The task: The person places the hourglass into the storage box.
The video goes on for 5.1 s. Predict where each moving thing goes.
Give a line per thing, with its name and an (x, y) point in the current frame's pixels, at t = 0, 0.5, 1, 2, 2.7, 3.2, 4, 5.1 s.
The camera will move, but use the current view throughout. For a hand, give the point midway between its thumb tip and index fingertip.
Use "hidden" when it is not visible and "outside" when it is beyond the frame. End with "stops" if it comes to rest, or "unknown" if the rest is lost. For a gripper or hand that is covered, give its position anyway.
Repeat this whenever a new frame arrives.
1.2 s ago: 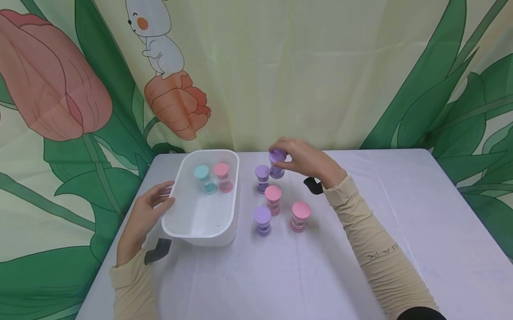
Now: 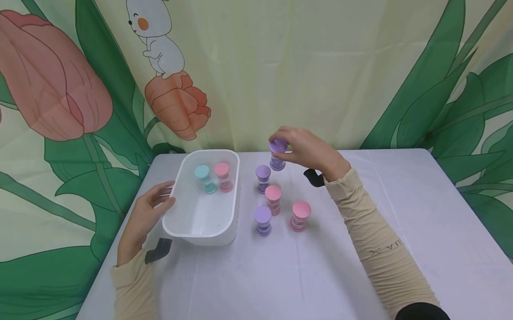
purple hourglass: (278, 155) (271, 150) (258, 151) (235, 158) (227, 168) (223, 177) (222, 184) (225, 189)
right hand: (276, 151) (269, 146) (257, 147) (231, 155) (221, 166) (218, 176) (215, 183) (219, 189)

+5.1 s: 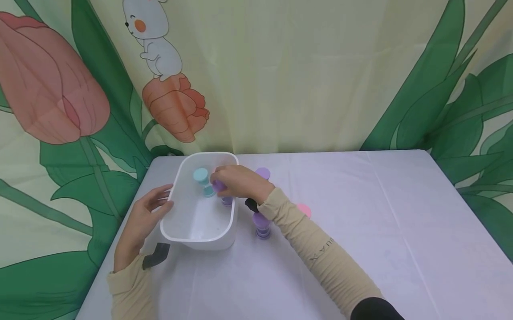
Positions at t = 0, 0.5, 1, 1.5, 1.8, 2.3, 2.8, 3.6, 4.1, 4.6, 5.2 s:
purple hourglass: (263, 178) (263, 178) (263, 178) (263, 178) (263, 178) (263, 178) (263, 178) (264, 182) (261, 180) (257, 174) (252, 169)
right hand: (218, 191) (219, 191) (219, 188) (223, 182) (231, 176) (244, 170) (254, 170) (261, 177) (259, 175) (254, 169) (248, 162)

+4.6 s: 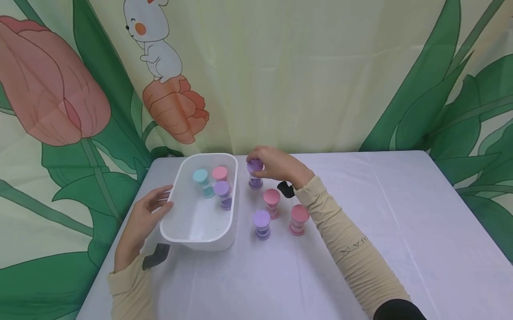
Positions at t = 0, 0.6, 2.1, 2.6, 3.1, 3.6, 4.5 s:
purple hourglass: (255, 174) (250, 169) (231, 162) (220, 165) (213, 173) (206, 178) (200, 182)
right hand: (253, 170) (247, 163) (227, 156) (215, 159) (207, 169) (199, 173) (189, 179)

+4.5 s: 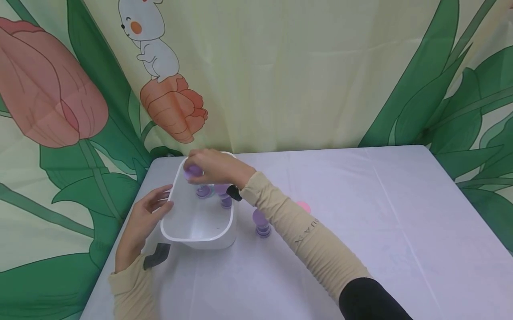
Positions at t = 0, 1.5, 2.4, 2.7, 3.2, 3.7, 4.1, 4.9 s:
purple hourglass: (199, 181) (203, 193) stops
right hand: (188, 178) (197, 191) (196, 187) (198, 187) (206, 186) (219, 188) (229, 193) (249, 208)

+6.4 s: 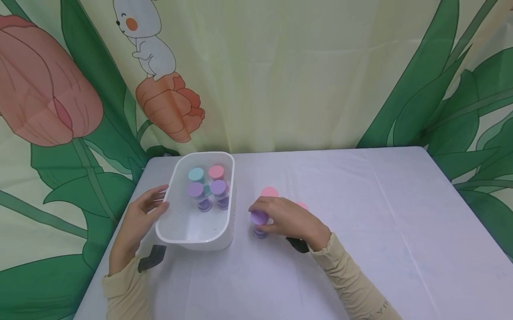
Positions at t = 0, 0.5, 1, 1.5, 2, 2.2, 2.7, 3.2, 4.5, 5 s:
purple hourglass: (260, 223) (257, 215) (256, 207) (253, 198) (250, 195) (247, 192) (240, 188) (232, 188) (219, 195) (217, 199)
right hand: (256, 223) (254, 212) (255, 203) (253, 197) (249, 193) (246, 191) (239, 186) (230, 185) (215, 192) (212, 197)

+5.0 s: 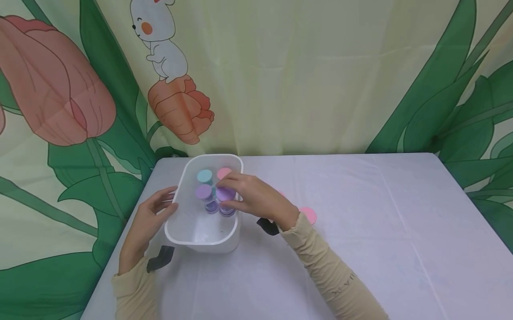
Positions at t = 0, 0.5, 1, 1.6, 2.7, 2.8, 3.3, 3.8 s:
purple hourglass: (226, 201) (224, 205) (224, 211) stops
right hand: (222, 199) (218, 205) (220, 211) (224, 214) (226, 204) (228, 204) (241, 197) (257, 194)

